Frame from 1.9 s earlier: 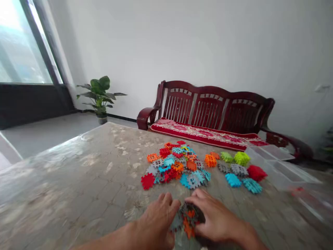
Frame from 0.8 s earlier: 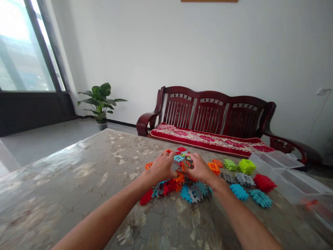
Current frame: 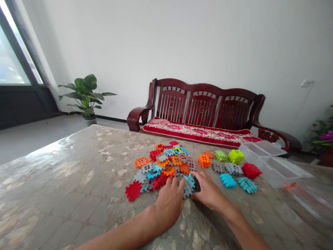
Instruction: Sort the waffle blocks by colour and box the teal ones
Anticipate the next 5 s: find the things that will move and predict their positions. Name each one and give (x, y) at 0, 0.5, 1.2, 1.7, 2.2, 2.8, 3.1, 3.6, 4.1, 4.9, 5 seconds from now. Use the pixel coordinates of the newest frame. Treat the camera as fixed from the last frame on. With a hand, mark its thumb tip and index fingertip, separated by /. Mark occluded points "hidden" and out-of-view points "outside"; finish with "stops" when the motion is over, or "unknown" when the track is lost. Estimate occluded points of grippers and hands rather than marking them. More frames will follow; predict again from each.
bunch of teal and grey waffle blocks: (188, 184) (189, 188) (173, 154) (167, 163) (167, 163) (167, 163) (167, 163) (167, 163) (167, 163) hidden hidden
pile of mixed-colour waffle blocks: (162, 169) (162, 169) (162, 169) (162, 168) (163, 173) (166, 176) stops
grey waffle block: hidden hidden hidden hidden (192, 183) (192, 183) (192, 183) (196, 186) (204, 171) (204, 176) (204, 176)
left hand: (180, 201)/(185, 184) (181, 200)/(188, 183) (163, 160)/(167, 146) (152, 158)/(151, 152) (159, 154)/(161, 150) (150, 148)/(153, 148) (135, 162)/(137, 157) stops
right hand: (195, 195)/(189, 174) (195, 193)/(188, 178) (184, 156)/(181, 148) (175, 143)/(175, 139) (175, 151)/(173, 149) (192, 155)/(186, 155) (206, 176)/(201, 171) (193, 185)/(192, 179) (208, 175)/(208, 174) (206, 183)/(203, 173) (206, 183)/(203, 172)

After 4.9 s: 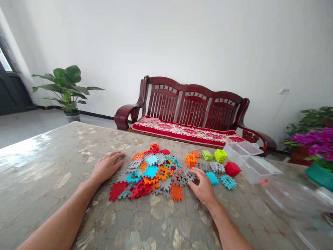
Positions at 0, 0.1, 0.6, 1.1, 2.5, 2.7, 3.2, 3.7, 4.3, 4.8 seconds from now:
grey waffle block: (189, 176) (189, 176) (208, 167) (206, 166) (204, 164) (204, 164) (204, 164) (204, 164) hidden hidden
grey waffle block: hidden hidden (180, 178) (180, 178) (193, 173) (192, 175) (192, 175) (192, 173) (205, 165) (203, 164)
right hand: (191, 182)/(189, 172) (191, 182)/(189, 171) (206, 169)/(212, 162) (203, 168)/(208, 162) (197, 180)/(195, 165) (194, 179)/(193, 167) (190, 179)/(193, 167) (194, 177)/(195, 164) (205, 167)/(209, 158) (185, 180)/(183, 173)

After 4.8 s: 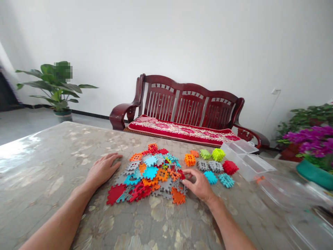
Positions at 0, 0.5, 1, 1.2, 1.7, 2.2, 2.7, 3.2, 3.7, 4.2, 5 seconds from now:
grey waffle block: (180, 185) (184, 184) (191, 176) (191, 177) (191, 176) (191, 176) (198, 168) (205, 163) stops
light grey waffle block: hidden hidden hidden hidden hidden hidden hidden hidden (168, 184) (167, 185) (182, 173)
right hand: (184, 180)/(183, 173) (184, 192)/(179, 176) (195, 171)/(191, 168) (195, 174)/(193, 165) (192, 182)/(192, 167) (192, 182)/(189, 168) (197, 173)/(199, 159) (205, 165)/(210, 154) (188, 173)/(186, 171) (169, 191)/(166, 175) (189, 179)/(184, 165)

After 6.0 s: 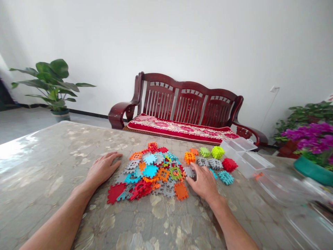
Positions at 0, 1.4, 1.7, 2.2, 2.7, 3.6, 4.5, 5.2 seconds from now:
light grey waffle block: (189, 172) (216, 163) stops
light grey waffle block: hidden hidden (168, 187) (168, 187) (168, 187) (171, 186) (178, 170) (185, 171)
right hand: (189, 177)/(190, 164) (215, 164)/(223, 158) (217, 165)/(224, 157) (203, 166)/(202, 163) (172, 189)/(170, 182) (174, 182)/(173, 182) (183, 170)/(178, 165) (184, 175)/(185, 164)

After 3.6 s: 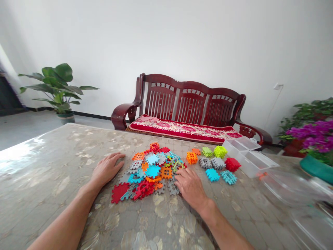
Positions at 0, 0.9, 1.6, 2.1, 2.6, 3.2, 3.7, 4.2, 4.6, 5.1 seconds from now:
light grey waffle block: (174, 185) (180, 170) (187, 171) (188, 170) (220, 160) stops
light grey window waffle block: hidden (177, 191) (177, 191) (177, 191) (177, 191) (177, 191) (177, 192) (173, 189) (171, 188) (184, 172)
right hand: (176, 182)/(175, 182) (185, 170)/(180, 165) (187, 175)/(187, 164) (187, 174)/(186, 163) (220, 160)/(224, 156) (218, 160)/(220, 156) (176, 192)/(177, 185) (180, 194)/(174, 181) (172, 195)/(172, 189) (189, 169)/(185, 167)

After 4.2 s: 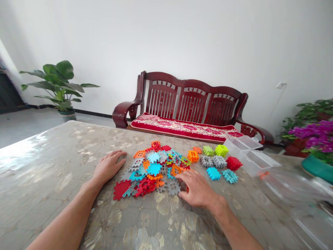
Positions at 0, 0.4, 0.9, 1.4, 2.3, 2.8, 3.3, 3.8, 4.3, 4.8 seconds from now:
light grey window waffle block: (174, 187) (172, 186) (185, 170) (185, 170) (220, 160) (220, 160) (220, 160) (220, 160) (220, 160) hidden
solid orange waffle block: (192, 189) (192, 189) (192, 189) (192, 189) (192, 189) (193, 189) (193, 187) (193, 174) (193, 176) (203, 145)
right hand: (181, 192)/(175, 179) (174, 193)/(173, 187) (190, 167)/(186, 165) (187, 177)/(185, 165) (220, 160)/(225, 156) (193, 192)/(192, 180) (197, 192)/(191, 187) (198, 173)/(191, 171) (194, 185)/(188, 172) (199, 147)/(202, 144)

